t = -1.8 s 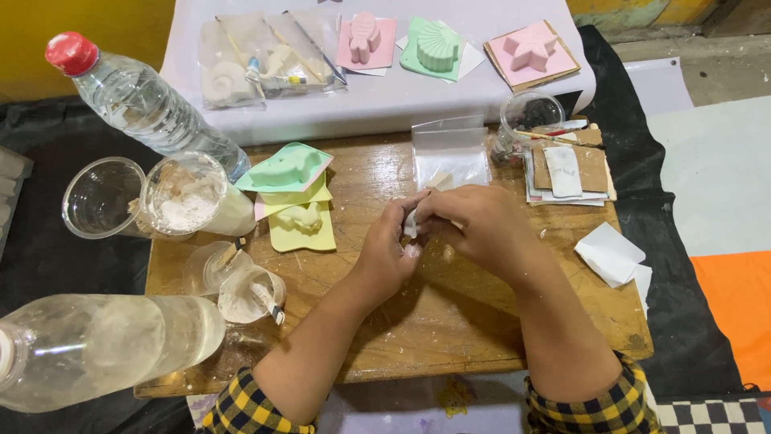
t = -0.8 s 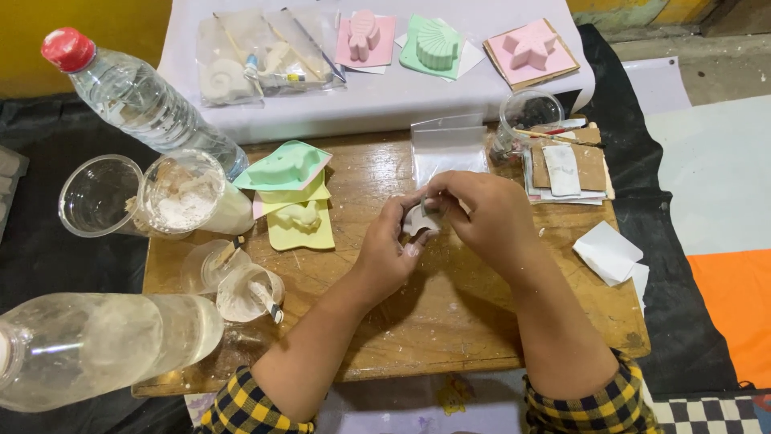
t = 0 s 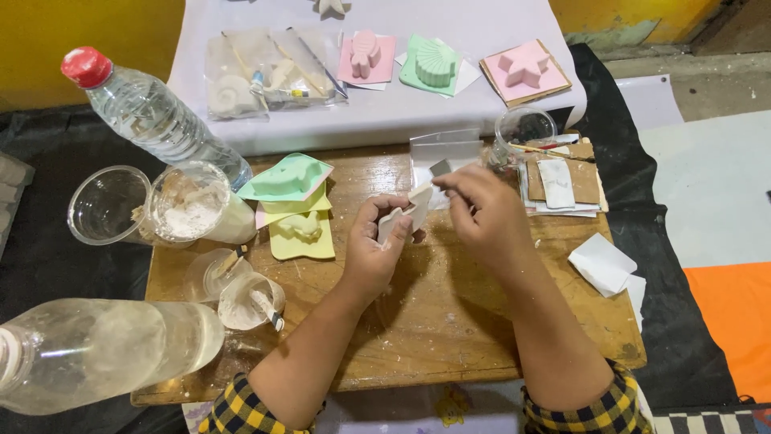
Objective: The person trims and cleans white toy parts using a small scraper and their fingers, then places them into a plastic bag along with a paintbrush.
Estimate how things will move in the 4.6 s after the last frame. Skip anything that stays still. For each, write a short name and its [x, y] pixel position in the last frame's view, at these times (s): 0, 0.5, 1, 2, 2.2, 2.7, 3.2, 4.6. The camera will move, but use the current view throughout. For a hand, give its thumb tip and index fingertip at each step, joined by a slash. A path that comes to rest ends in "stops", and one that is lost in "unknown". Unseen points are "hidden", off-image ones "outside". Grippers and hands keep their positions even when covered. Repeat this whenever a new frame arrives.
white plaster dolphin figure: [405, 213] [385, 211] [394, 195] [385, 213] [386, 220] [392, 210] [392, 204] [410, 226]
small gray sandpaper scraper: [441, 170] [432, 174] [424, 178] [410, 184] [407, 186] [424, 175] [450, 182] [412, 200]
left hand: [406, 218]/[401, 202] [353, 208]/[376, 199] [401, 214]/[394, 178] [392, 233]/[368, 199] [402, 243]/[370, 204] [389, 229]/[375, 193] [388, 223]/[374, 187] [392, 223]/[386, 214]
right hand: [449, 190]/[435, 188] [382, 242]/[387, 235] [416, 213]/[424, 194] [417, 216]/[401, 202] [424, 206]/[404, 202] [422, 206]/[414, 191] [460, 180]/[449, 206] [406, 230]/[416, 221]

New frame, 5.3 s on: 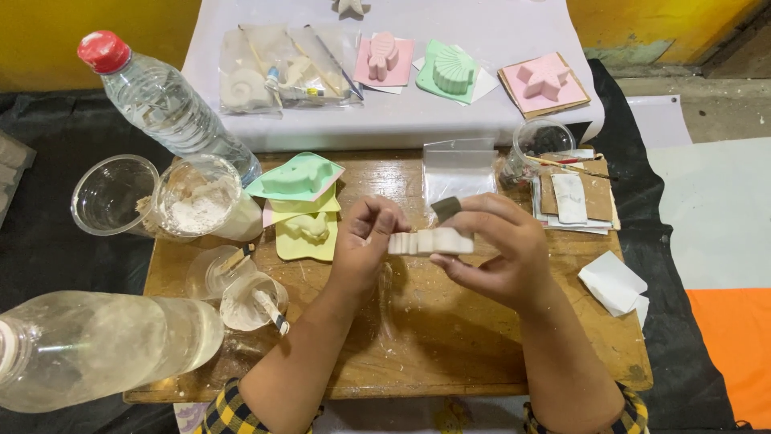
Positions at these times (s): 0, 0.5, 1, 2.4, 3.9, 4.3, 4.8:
white plaster dolphin figure: [431, 242] [450, 231] [441, 251] [450, 280] [452, 206] [436, 216] [423, 207]
small gray sandpaper scraper: [446, 209] [448, 196] [440, 212] [429, 244] hidden [462, 184] [480, 173]
left hand: [388, 207]/[399, 221] [427, 259]/[426, 253] [396, 234]/[428, 236] [440, 290]/[433, 281] [435, 237]/[427, 205] [414, 221]/[409, 199] [393, 205]/[395, 190]
right hand: [435, 249]/[443, 234] [439, 245]/[447, 226] [436, 259]/[443, 244] [440, 284]/[429, 267] [458, 202]/[460, 195] [464, 192]/[461, 208] [481, 182]/[467, 182]

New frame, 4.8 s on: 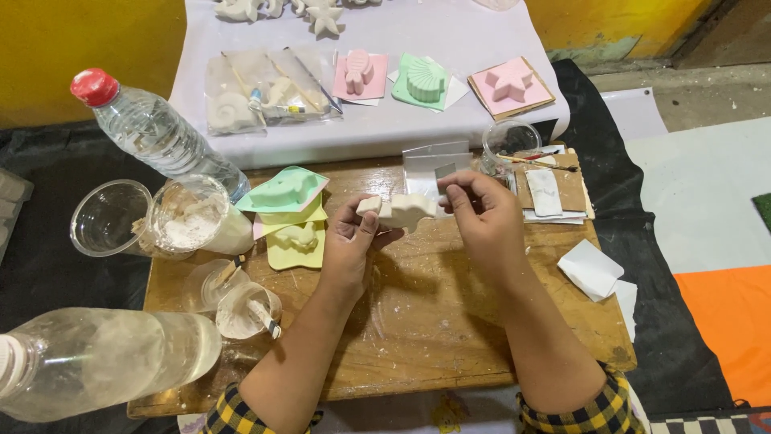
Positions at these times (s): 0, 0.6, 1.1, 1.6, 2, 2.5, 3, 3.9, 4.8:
white plaster dolphin figure: [400, 211] [378, 196] [397, 211] [416, 216] [417, 218] [405, 236] [406, 242] [405, 243] [399, 239]
small gray sandpaper scraper: [446, 175] [454, 212] [462, 220] [470, 228] stops
left hand: [370, 211]/[372, 197] [349, 202]/[349, 190] [374, 215]/[370, 200] [400, 229]/[393, 239] [381, 237]/[385, 189] [392, 234]/[391, 224] [388, 234]/[391, 232] [355, 222]/[392, 232] [385, 234]/[386, 227]
right hand: [448, 183]/[435, 185] [466, 219]/[464, 208] [400, 259]/[424, 163] [418, 236]/[427, 197] [416, 241]/[425, 200] [414, 242]/[397, 224] [412, 248]/[395, 237] [412, 264]/[413, 226] [403, 247]/[389, 226]

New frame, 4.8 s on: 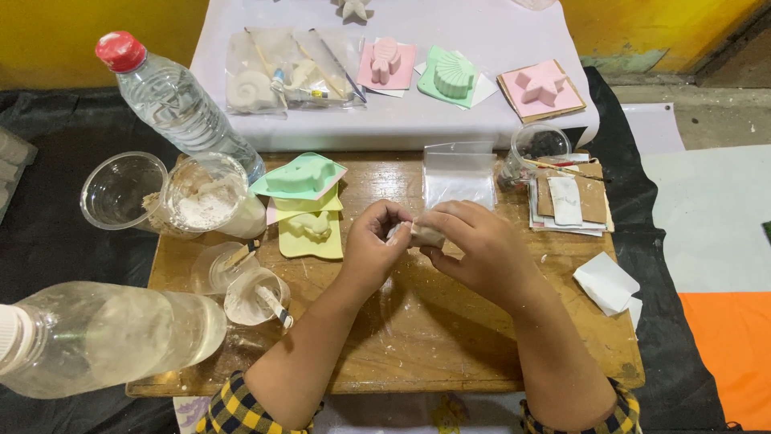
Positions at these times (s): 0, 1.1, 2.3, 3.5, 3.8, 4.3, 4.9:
white plaster dolphin figure: [423, 235] [437, 245] [423, 234] [366, 254] [369, 133] [384, 173] [393, 174]
left hand: [407, 229]/[409, 221] [385, 242]/[409, 227] [396, 232]/[403, 209] [419, 213]/[422, 229] [442, 231]/[438, 222] [368, 174]/[375, 164] [373, 181]/[383, 167]
right hand: [428, 243]/[417, 220] [440, 259]/[444, 232] [516, 199]/[503, 191] [385, 251]/[367, 228] [387, 153]/[374, 110] [412, 166]/[410, 141] [468, 211]/[465, 193]

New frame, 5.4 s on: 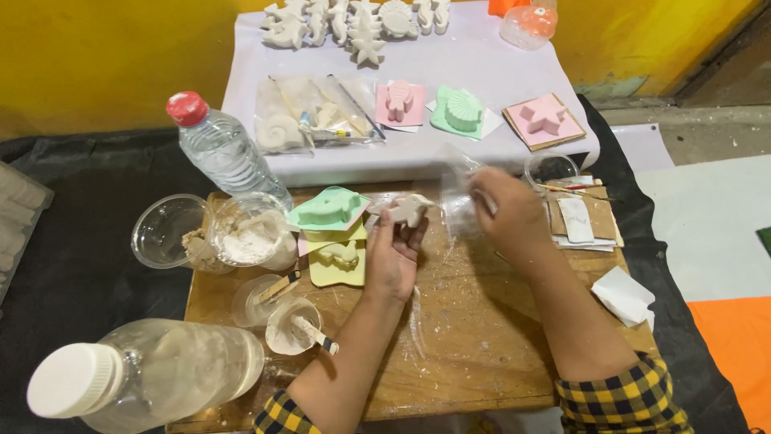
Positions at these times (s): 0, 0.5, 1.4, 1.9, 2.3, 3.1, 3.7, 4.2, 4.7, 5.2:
white plaster dolphin figure: [404, 210] [383, 206] [389, 207] [392, 208] [389, 206] [378, 203] [380, 205] [416, 228] [432, 239] [434, 237]
clear plastic bag: [461, 187] [468, 189] [458, 199] [458, 197] [466, 199] [460, 200] [457, 201] [480, 186] [462, 188] [451, 203]
left hand: [380, 212]/[392, 206] [361, 213]/[373, 203] [368, 214]/[378, 205] [370, 213]/[381, 202] [365, 211]/[377, 202] [353, 211]/[365, 196] [358, 211]/[367, 196] [390, 214]/[419, 203] [409, 227]/[433, 215] [414, 233]/[434, 217]
right hand: [475, 197]/[469, 191] [456, 206]/[455, 181] [466, 174]/[464, 185] [472, 168]/[466, 167] [466, 196]/[469, 202] [471, 200]/[467, 177] [472, 178]/[471, 193] [483, 198]/[480, 205] [483, 214]/[486, 215] [475, 202]/[482, 173]

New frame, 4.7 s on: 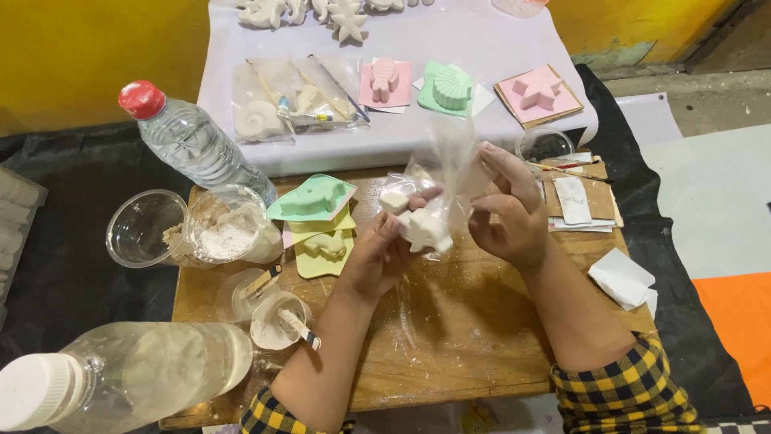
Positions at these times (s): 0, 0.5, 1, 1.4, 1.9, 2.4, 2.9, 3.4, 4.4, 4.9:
white plaster dolphin figure: [418, 224] [421, 222] [361, 191] [371, 191] [398, 203] [444, 259] [413, 218] [409, 208] [471, 184] [481, 176]
clear plastic bag: [448, 169] [438, 186] [402, 182] [425, 160] [470, 176] [469, 260] [425, 195] [408, 184] [434, 253] [432, 269]
left hand: [393, 213]/[419, 199] [398, 219]/[421, 201] [329, 195]/[346, 165] [341, 195]/[353, 168] [378, 205]/[387, 175] [431, 261]/[447, 248] [398, 217]/[415, 198] [405, 217]/[407, 189] [426, 226]/[425, 225] [434, 265]/[439, 243]
right hand: [469, 197]/[472, 198] [461, 184]/[468, 152] [452, 222]/[456, 153] [497, 180]/[511, 136] [512, 159]/[508, 159] [459, 219]/[478, 206] [465, 197]/[480, 184] [418, 229]/[432, 204] [491, 173]/[490, 160] [493, 166]/[496, 152]

